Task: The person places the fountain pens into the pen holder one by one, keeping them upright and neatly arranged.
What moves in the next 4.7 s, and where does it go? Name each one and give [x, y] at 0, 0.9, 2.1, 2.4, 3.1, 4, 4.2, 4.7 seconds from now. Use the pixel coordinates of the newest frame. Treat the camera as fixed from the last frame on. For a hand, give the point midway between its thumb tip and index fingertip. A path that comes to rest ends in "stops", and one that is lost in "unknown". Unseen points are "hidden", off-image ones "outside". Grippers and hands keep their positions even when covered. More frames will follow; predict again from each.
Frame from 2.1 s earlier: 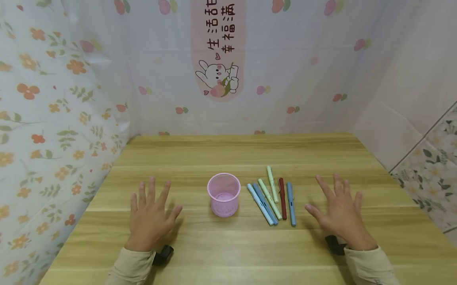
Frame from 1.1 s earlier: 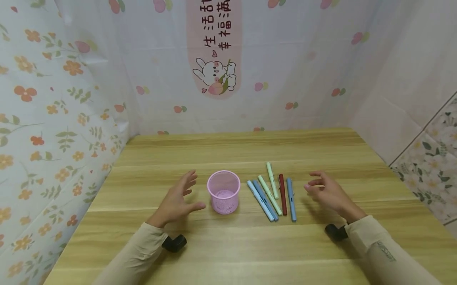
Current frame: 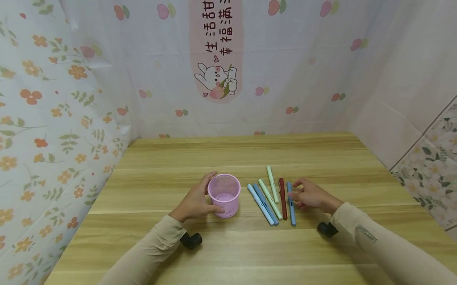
blue fountain pen: [291, 203] [291, 204] [292, 197] [290, 194] [284, 187] [273, 180] [271, 177] [263, 175]
right hand: [293, 192] [292, 198] [294, 193] [293, 190] [286, 180] [276, 174] [274, 171] [268, 168]

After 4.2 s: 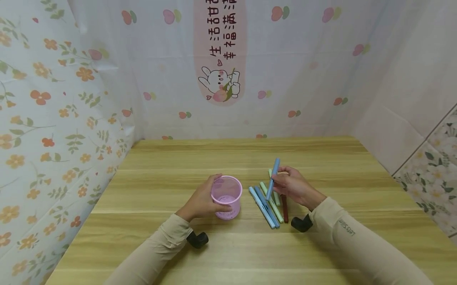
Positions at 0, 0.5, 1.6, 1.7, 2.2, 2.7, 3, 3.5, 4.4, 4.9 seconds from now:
blue fountain pen: [273, 179] [265, 176] [254, 169] [253, 169] [250, 171] [245, 174] [244, 175] [226, 198] stops
right hand: [276, 174] [270, 171] [257, 165] [256, 165] [251, 166] [247, 168] [245, 169] [243, 173] [254, 169] [262, 170]

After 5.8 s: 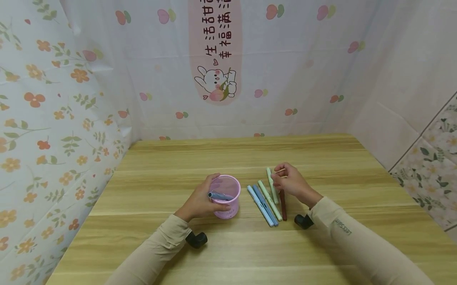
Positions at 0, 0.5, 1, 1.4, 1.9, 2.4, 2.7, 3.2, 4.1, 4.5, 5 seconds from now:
dark red fountain pen: [283, 201] [283, 201] [283, 201] [283, 200] [283, 200] [283, 199] [284, 199] [283, 196] [278, 190] [275, 189] [271, 187]
right hand: [276, 173] [279, 180] [281, 184] [283, 188] [283, 191] [283, 192] [284, 192] [283, 189] [278, 183] [275, 181] [272, 179]

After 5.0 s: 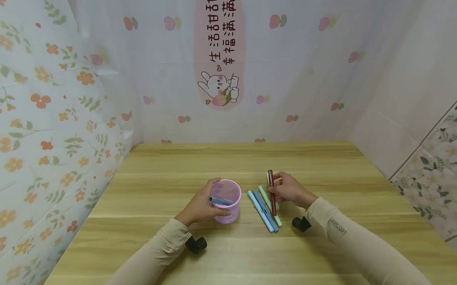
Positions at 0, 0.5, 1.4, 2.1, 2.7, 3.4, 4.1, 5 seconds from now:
dark red fountain pen: [272, 192] [268, 191] [258, 185] [253, 175] [248, 170] [242, 174] [224, 184] [224, 184]
right hand: [272, 184] [269, 182] [260, 174] [256, 166] [252, 164] [246, 168] [242, 170] [252, 171]

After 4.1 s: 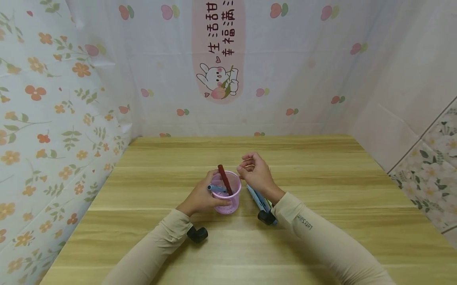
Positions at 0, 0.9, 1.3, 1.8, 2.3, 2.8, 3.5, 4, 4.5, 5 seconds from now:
pale green fountain pen: [275, 193] [275, 193] [275, 193] [275, 193] [275, 193] [275, 193] [273, 186] [275, 185] [274, 181] [271, 179]
right hand: [242, 164] [251, 165] [257, 165] [263, 165] [267, 169] [271, 174] [272, 179] [274, 179] [274, 176] [272, 172]

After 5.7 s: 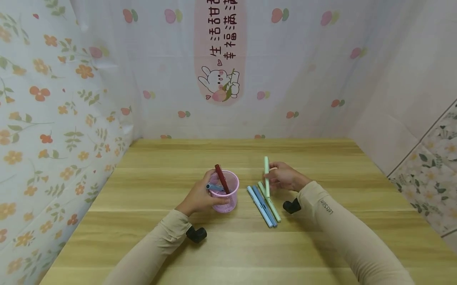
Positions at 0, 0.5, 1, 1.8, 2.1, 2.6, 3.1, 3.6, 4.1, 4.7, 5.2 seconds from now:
pale green fountain pen: [267, 177] [264, 175] [262, 174] [256, 172] [253, 171] [250, 167] [248, 165] [246, 164] [242, 166] [239, 167] [236, 169]
right hand: [267, 173] [265, 172] [261, 171] [257, 167] [254, 166] [252, 162] [252, 161] [250, 157] [245, 158] [241, 161] [238, 162]

